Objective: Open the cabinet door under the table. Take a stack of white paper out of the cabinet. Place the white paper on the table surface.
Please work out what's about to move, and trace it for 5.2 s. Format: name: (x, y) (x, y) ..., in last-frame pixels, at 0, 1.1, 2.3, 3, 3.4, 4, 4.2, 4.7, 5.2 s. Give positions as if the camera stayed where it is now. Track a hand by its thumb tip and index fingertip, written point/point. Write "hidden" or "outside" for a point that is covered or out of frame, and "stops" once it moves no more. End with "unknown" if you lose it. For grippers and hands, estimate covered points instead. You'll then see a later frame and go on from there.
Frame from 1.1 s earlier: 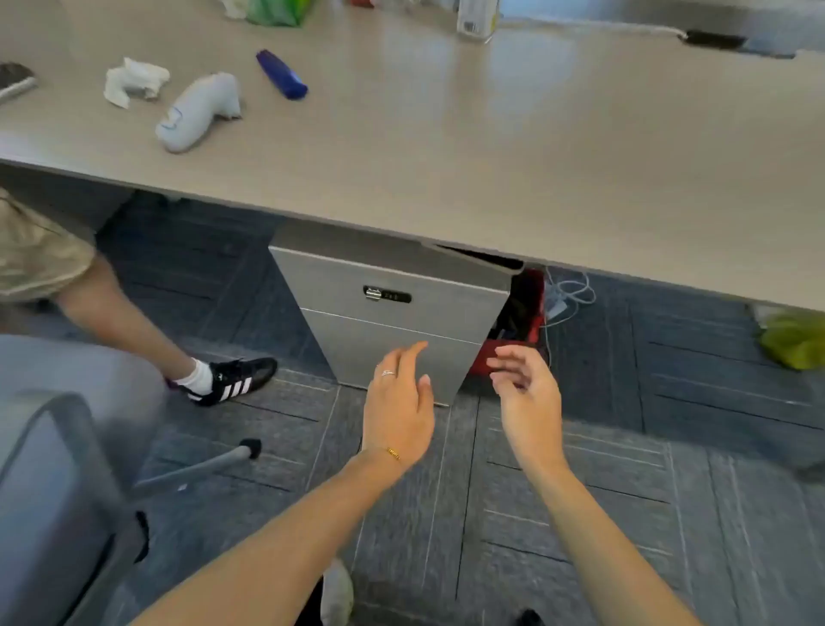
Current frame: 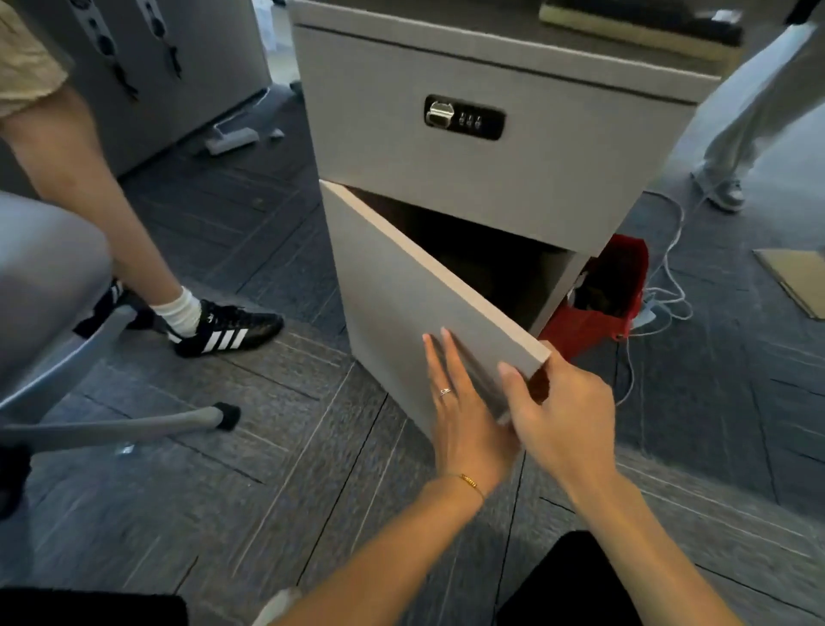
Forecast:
gray cabinet door: (415, 316) (255, 329) (252, 337) stops
stack of white paper: hidden (423, 326) (442, 307) (442, 305) (442, 312) (422, 405) (421, 415) (442, 404) hidden
left hand: (524, 398)/(439, 328) (196, 420)/(142, 409) (402, 342)/(396, 336) (414, 317)/(406, 312) (412, 323)/(415, 320) (360, 427)/(365, 410) (363, 441)/(369, 421) (374, 421)/(380, 403) outside/(514, 24)
right hand: (505, 359)/(514, 344) (240, 386)/(238, 407) (464, 336)/(471, 326) (465, 353)/(474, 346) (457, 366)/(464, 353) (465, 413)/(454, 413) (460, 419)/(454, 398) (499, 421)/(496, 381) unknown

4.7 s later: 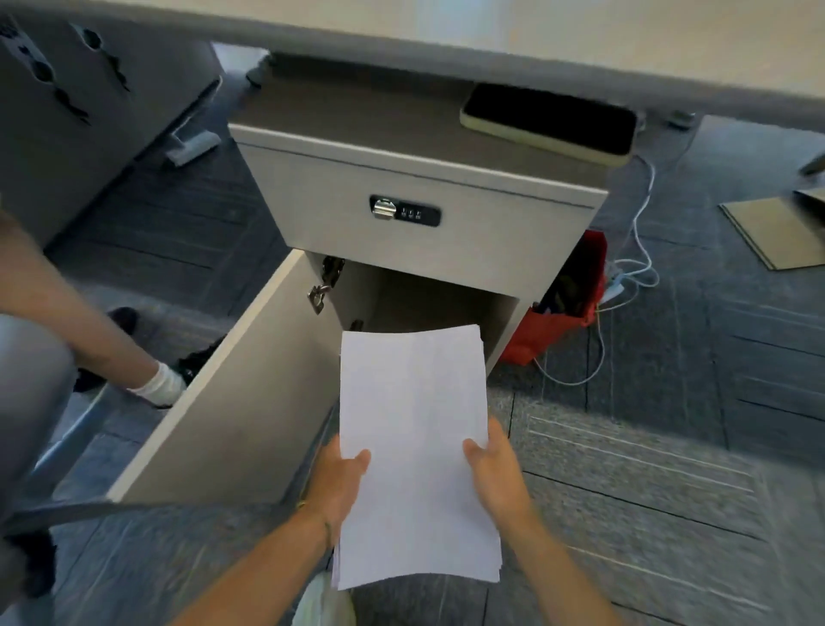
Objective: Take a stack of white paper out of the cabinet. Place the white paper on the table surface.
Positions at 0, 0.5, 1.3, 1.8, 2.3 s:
stack of white paper: (415, 454) hidden hidden outside outside
left hand: (367, 453)/(370, 436) (393, 403)/(392, 343) outside outside outside
right hand: (470, 444)/(466, 406) (800, 382)/(753, 263) outside outside outside

